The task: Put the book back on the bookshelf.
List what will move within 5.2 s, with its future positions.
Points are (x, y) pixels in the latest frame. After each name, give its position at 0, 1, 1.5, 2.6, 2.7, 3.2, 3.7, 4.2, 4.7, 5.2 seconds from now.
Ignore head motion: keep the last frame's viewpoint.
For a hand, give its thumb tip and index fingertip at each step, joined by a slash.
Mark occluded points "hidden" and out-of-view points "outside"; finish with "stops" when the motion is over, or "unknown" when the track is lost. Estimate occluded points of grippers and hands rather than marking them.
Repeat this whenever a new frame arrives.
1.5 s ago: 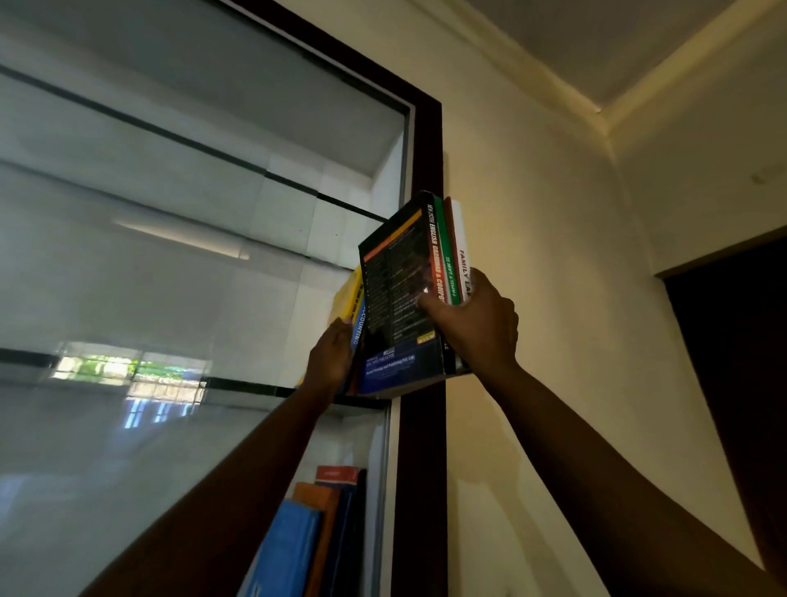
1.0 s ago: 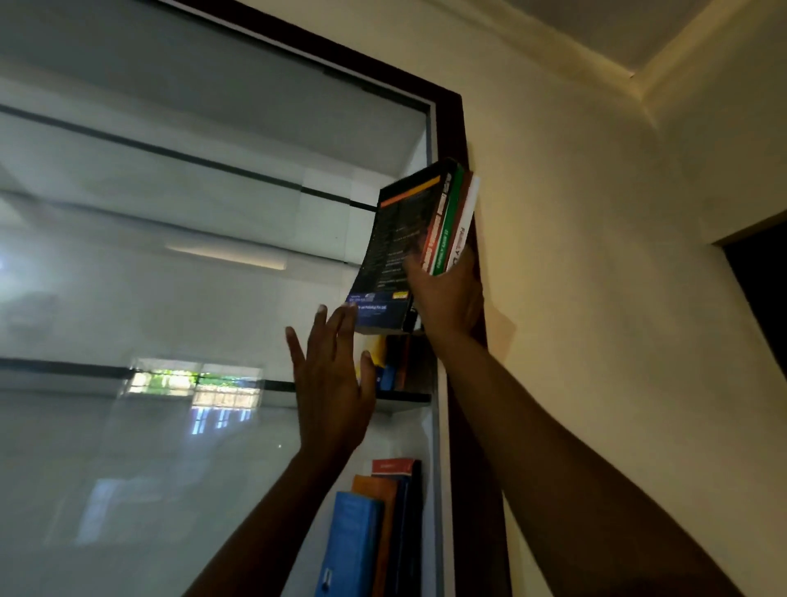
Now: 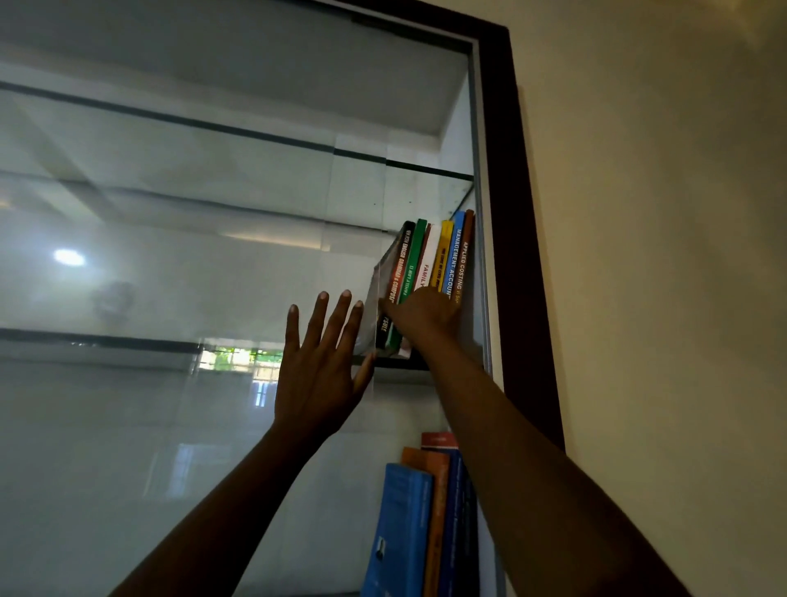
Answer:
stack of three books (black, green, white): (401, 286) (397, 295) (400, 286) (393, 284) (392, 277) (385, 294) (385, 294) (385, 294) hidden hidden
sliding glass door panel: (221, 302) (221, 302) (221, 302) (221, 302) (221, 302) (221, 302) (221, 302) outside outside outside
left hand: (376, 349)/(353, 304) (377, 352)/(352, 307) (377, 350)/(353, 306) (441, 326)/(417, 290) (425, 309)/(390, 288) (430, 320)/(401, 297) outside/(319, 554) outside outside outside
right hand: (377, 299)/(419, 297) (413, 313)/(418, 311) (396, 346)/(368, 312) (448, 357)/(442, 324) (452, 367)/(447, 341) (442, 365)/(433, 317) (424, 588)/(409, 554) outside outside outside

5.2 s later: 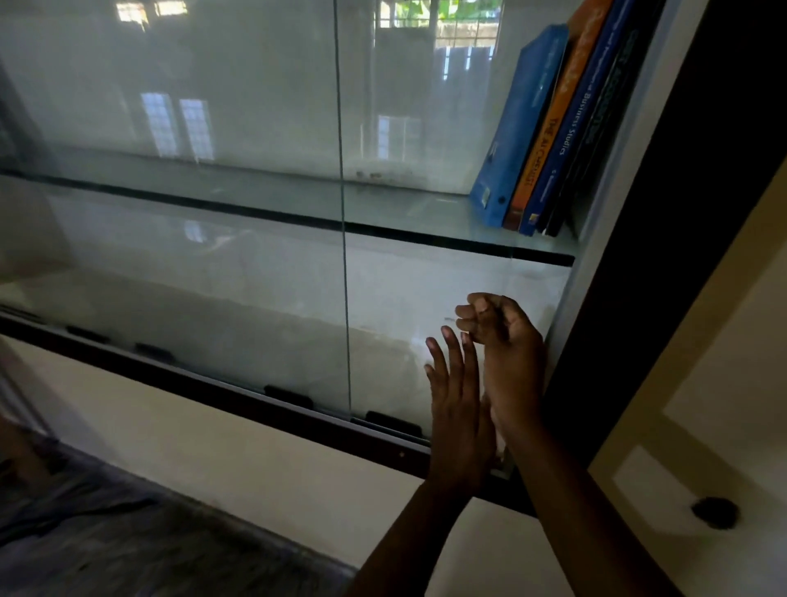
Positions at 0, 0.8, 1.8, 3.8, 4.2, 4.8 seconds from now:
sliding glass door panel: (320, 209) (382, 251) (310, 253) hidden hidden hidden
sliding glass door panel: hidden hidden (24, 214) outside outside (10, 150)
left hand: (495, 381)/(464, 328) (469, 398)/(429, 364) (70, 381)/(63, 356) unknown
right hand: (482, 300)/(470, 297) (480, 383)/(477, 382) (114, 361)/(119, 338) outside unknown

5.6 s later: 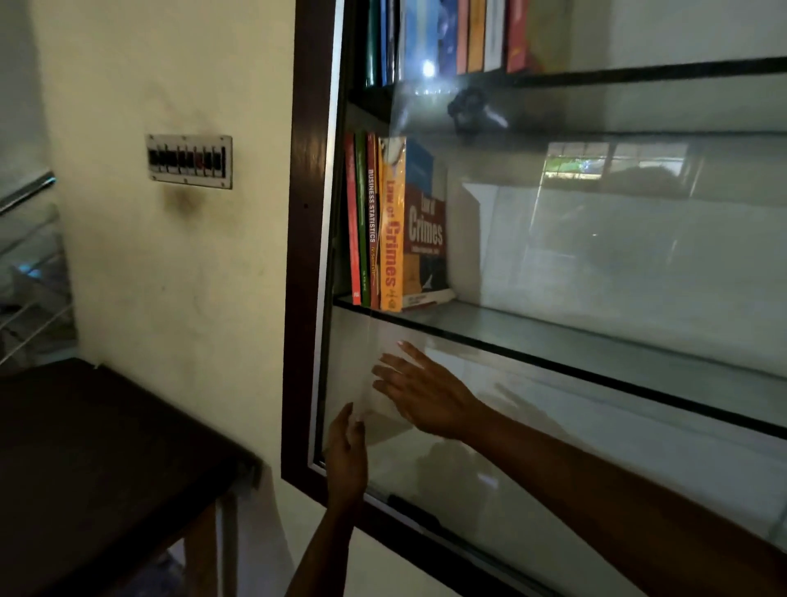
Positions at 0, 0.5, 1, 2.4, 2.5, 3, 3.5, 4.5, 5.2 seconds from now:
left hand: (359, 417)/(356, 402) outside/(301, 576) unknown
right hand: (401, 411)/(384, 394) (379, 553)/(362, 539) outside unknown

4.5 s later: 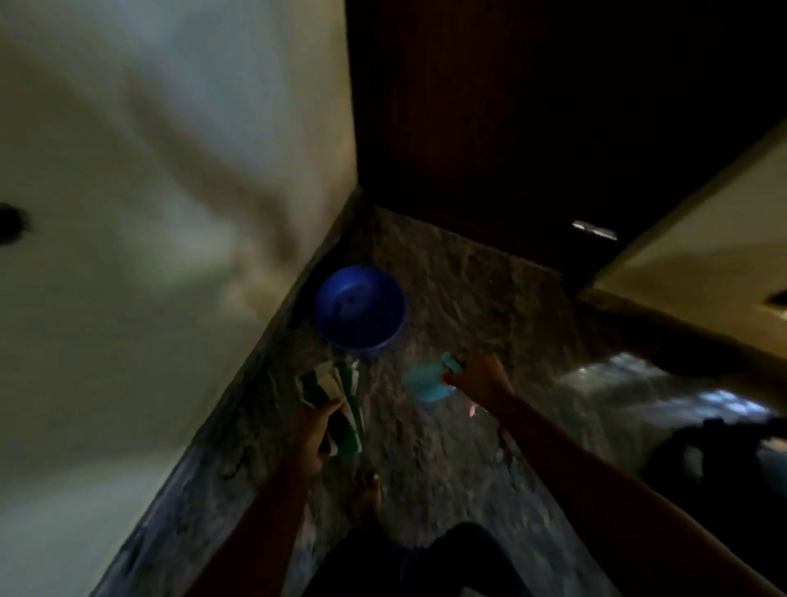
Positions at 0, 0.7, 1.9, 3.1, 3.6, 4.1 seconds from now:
green and white striped cloth: (334, 404) (347, 306) (367, 272) hidden hidden hidden
blue spray bottle: (433, 380) (372, 279) (385, 241) hidden hidden hidden
left hand: (344, 395)/(336, 400) (349, 313)/(340, 318) (377, 415)/(370, 418) outside outside outside
right hand: (444, 376)/(450, 360) (367, 272)/(368, 266) (367, 329)/(362, 334) outside outside outside

